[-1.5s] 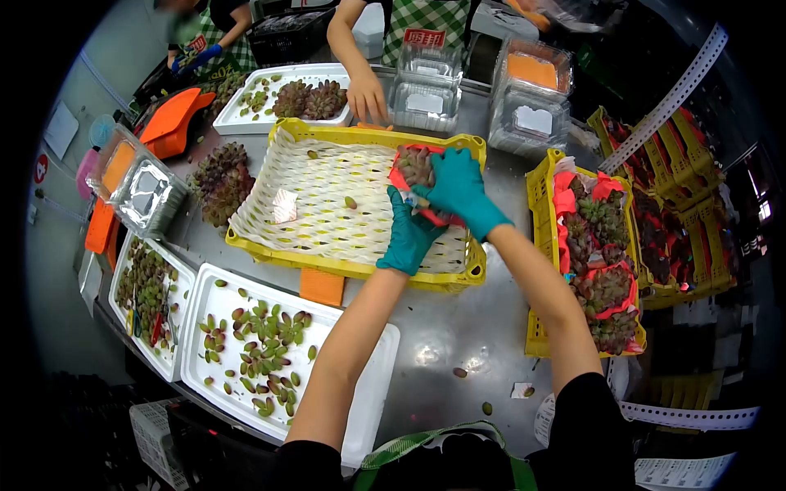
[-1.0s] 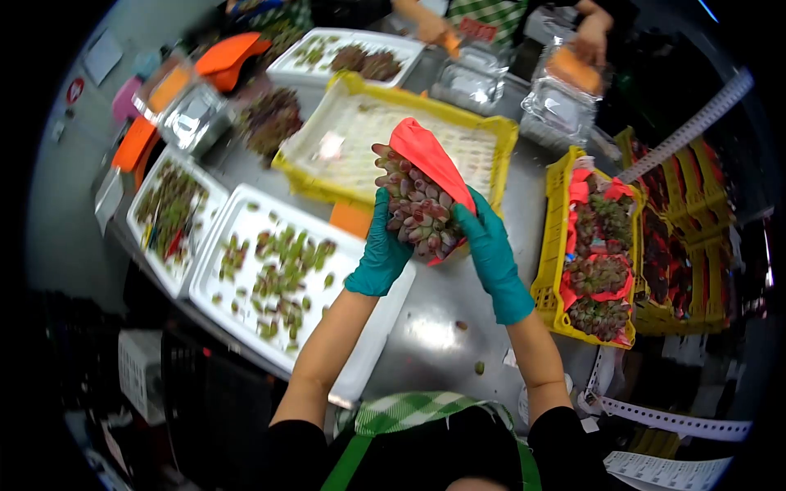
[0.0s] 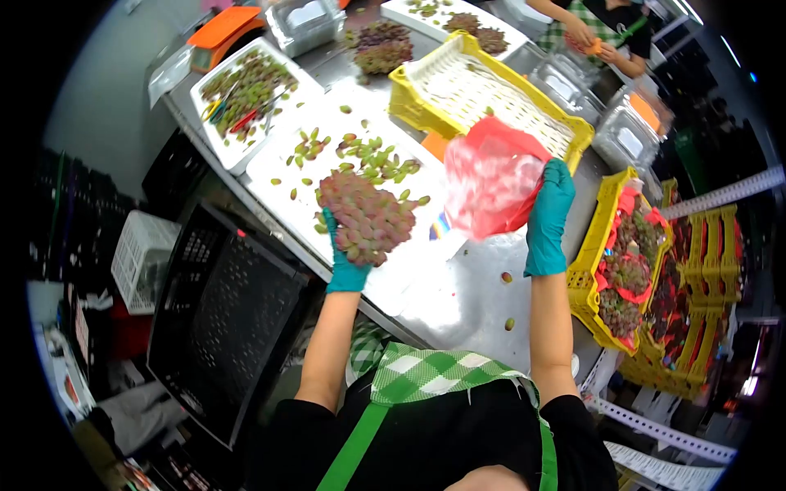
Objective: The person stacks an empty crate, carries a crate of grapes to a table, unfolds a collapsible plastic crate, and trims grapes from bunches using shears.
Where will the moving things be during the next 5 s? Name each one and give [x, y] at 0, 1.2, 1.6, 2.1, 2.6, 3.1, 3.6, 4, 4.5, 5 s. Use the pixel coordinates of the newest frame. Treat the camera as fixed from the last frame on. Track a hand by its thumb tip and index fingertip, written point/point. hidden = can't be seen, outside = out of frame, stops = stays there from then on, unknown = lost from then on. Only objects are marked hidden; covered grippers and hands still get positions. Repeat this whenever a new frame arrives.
bunch of red grapes: [366, 217] [350, 167] [350, 167] [350, 167] [350, 167] hidden hidden hidden hidden hidden
red and clear grape wrapper: [494, 179] [560, 322] [695, 389] [613, 362] hidden hidden hidden hidden hidden hidden
yellow crate with white foam liner: [491, 108] [509, 129] [546, 139] [564, 186] [613, 277] [634, 360] outside outside hidden hidden
left hand: [334, 205]/[368, 187] [490, 146]/[493, 151] [504, 160]/[505, 158] [530, 247]/[524, 233] [562, 343]/[559, 311] [531, 355]/[534, 337] [585, 467]/[583, 460] outside outside outside
right hand: [550, 162]/[539, 161] [587, 306]/[586, 299] [695, 404]/[705, 409] [609, 363]/[605, 369] [628, 413]/[640, 379] [540, 466]/[558, 458] outside outside unknown

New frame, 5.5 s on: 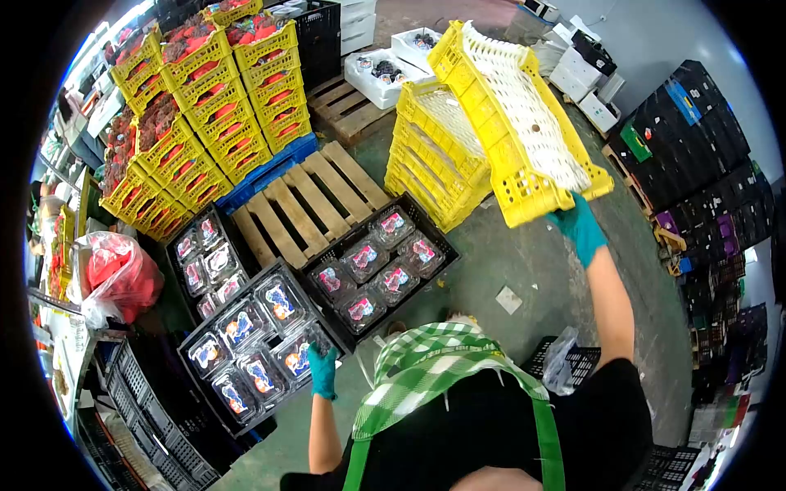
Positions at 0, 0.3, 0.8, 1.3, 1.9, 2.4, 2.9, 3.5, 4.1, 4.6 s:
yellow crate with white foam liner: [518, 123] [493, 104] [473, 119] [473, 118] [469, 114] [472, 114] [473, 113] [469, 116] [482, 99] [482, 99]
left hand: [334, 350]/[316, 343] [353, 375]/[335, 374] [453, 175]/[436, 179] [473, 124]/[454, 118] [469, 123]/[450, 115] [474, 122]/[454, 115] [472, 120]/[457, 116] [475, 123]/[457, 120] [413, 304]/[396, 306] [337, 253]/[326, 252]
right hand: [565, 188]/[550, 185] [528, 137]/[518, 138] [514, 145]/[512, 148] [512, 148]/[510, 149] [508, 142]/[506, 144] [512, 144]/[509, 145] [513, 138]/[510, 141] [512, 141]/[509, 145] stops

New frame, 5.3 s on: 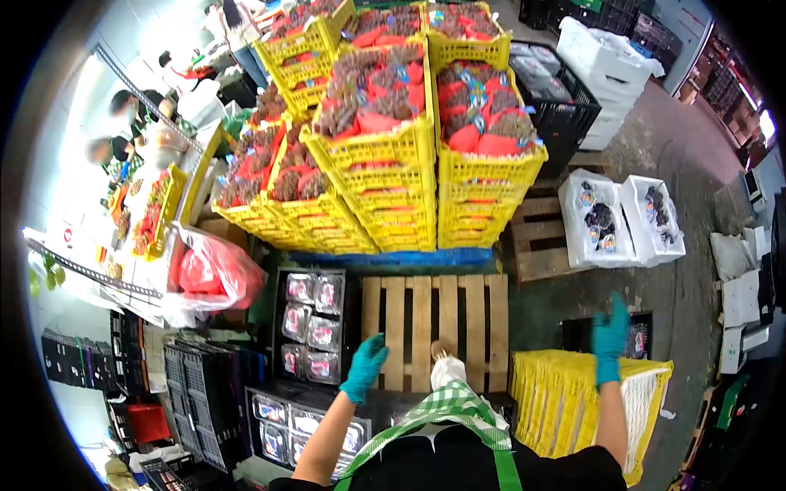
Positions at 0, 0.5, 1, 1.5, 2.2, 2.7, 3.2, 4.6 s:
yellow crate full of wrapped grapes: [372, 101] [372, 101] [372, 96] [378, 106] [335, 104] [279, 224] [283, 218] [270, 195]
left hand: [387, 349]/[382, 336] [358, 246]/[357, 237] [349, 151]/[369, 147] [361, 158]/[363, 153] [310, 180]/[309, 179] [224, 280]/[228, 269] [232, 265]/[237, 253] [223, 228]/[228, 224]
right hand: [607, 321]/[621, 302] [483, 165]/[485, 148] [415, 32]/[424, 32] [412, 36]/[410, 42] [393, 7]/[391, 10] [358, 126]/[358, 130] [354, 133]/[356, 137] [299, 142]/[302, 142]

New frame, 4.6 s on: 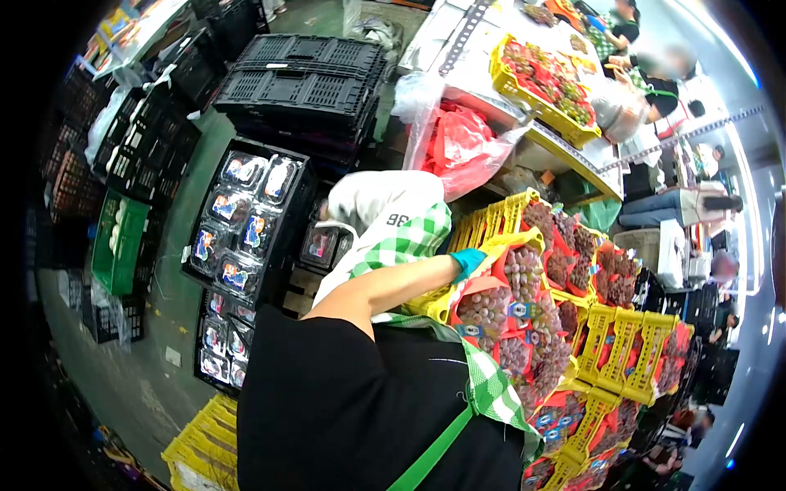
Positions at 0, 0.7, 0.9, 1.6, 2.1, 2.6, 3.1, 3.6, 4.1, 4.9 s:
yellow crate full of wrapped grapes: [506, 322] [512, 323] [512, 316] [573, 130] [548, 74] [548, 74] [558, 57] [560, 49] [572, 33] [588, 60]
left hand: [493, 256]/[494, 268] [511, 257]/[507, 266] [510, 249]/[507, 258] [532, 66]/[535, 73] [519, 24]/[523, 30] [520, 29]/[525, 36] [533, 2]/[537, 9] outside outside [521, 270]/[531, 269]
right hand: [540, 379]/[539, 380] [513, 431]/[516, 436] [516, 429]/[524, 433] [635, 219]/[640, 219] [617, 111]/[620, 112] [613, 113]/[612, 115] [619, 101]/[616, 103] [614, 91]/[614, 96] [631, 75]/[624, 80] [504, 325]/[503, 328]

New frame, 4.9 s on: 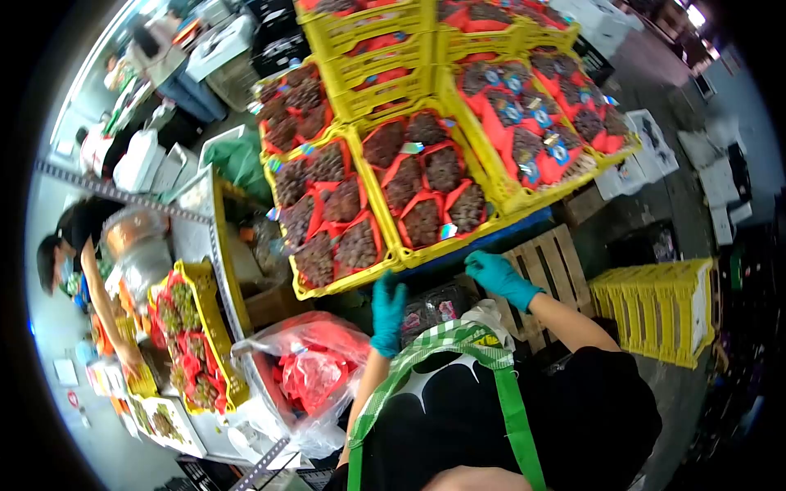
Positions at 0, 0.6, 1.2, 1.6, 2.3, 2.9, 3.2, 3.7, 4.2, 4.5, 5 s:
left hand: [403, 286]/[391, 271] [486, 303]/[478, 296] [537, 317]/[526, 307] [691, 442]/[687, 450] [740, 396]/[741, 392] [751, 370]/[753, 364] [738, 390]/[739, 383] outside outside outside outside
right hand: [470, 267]/[471, 262] [591, 169]/[600, 169] [595, 173]/[594, 174] [599, 177]/[597, 178] [589, 346]/[584, 333] [605, 393]/[604, 385] [613, 433]/[612, 428] [541, 489]/[539, 486] outside outside outside

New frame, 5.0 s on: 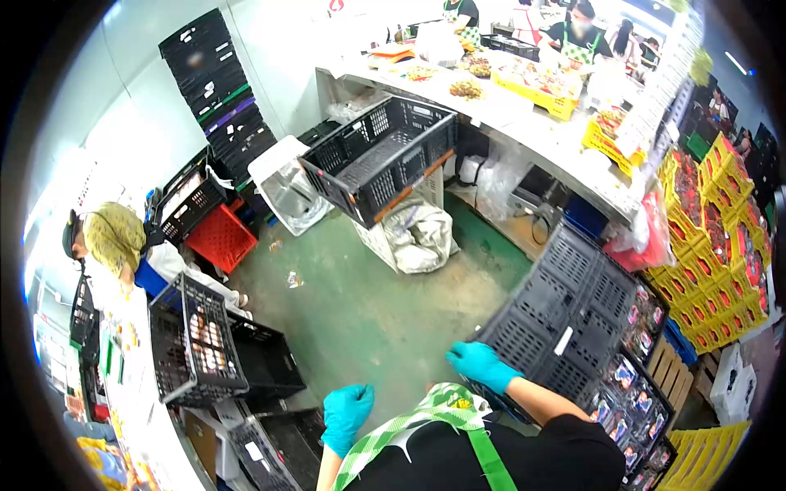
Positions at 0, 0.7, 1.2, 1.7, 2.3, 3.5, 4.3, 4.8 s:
open black plastic crate: [381, 157] [381, 157] [381, 157] [381, 157] [381, 157] [317, 132] [285, 121] hidden
left hand: [368, 388]/[361, 400] [259, 179]/[256, 186] [270, 137]/[265, 141] [314, 100]/[309, 103] [358, 85]/[359, 88] [275, 137]/[279, 139] [278, 135]/[282, 141] [355, 164]/[360, 171]
right hand: [447, 354]/[455, 354] [290, 162]/[292, 164] [297, 107]/[300, 108] [335, 95]/[338, 97] [363, 104]/[368, 103] [343, 109]/[352, 109] [340, 146]/[348, 144] [499, 274]/[511, 285]

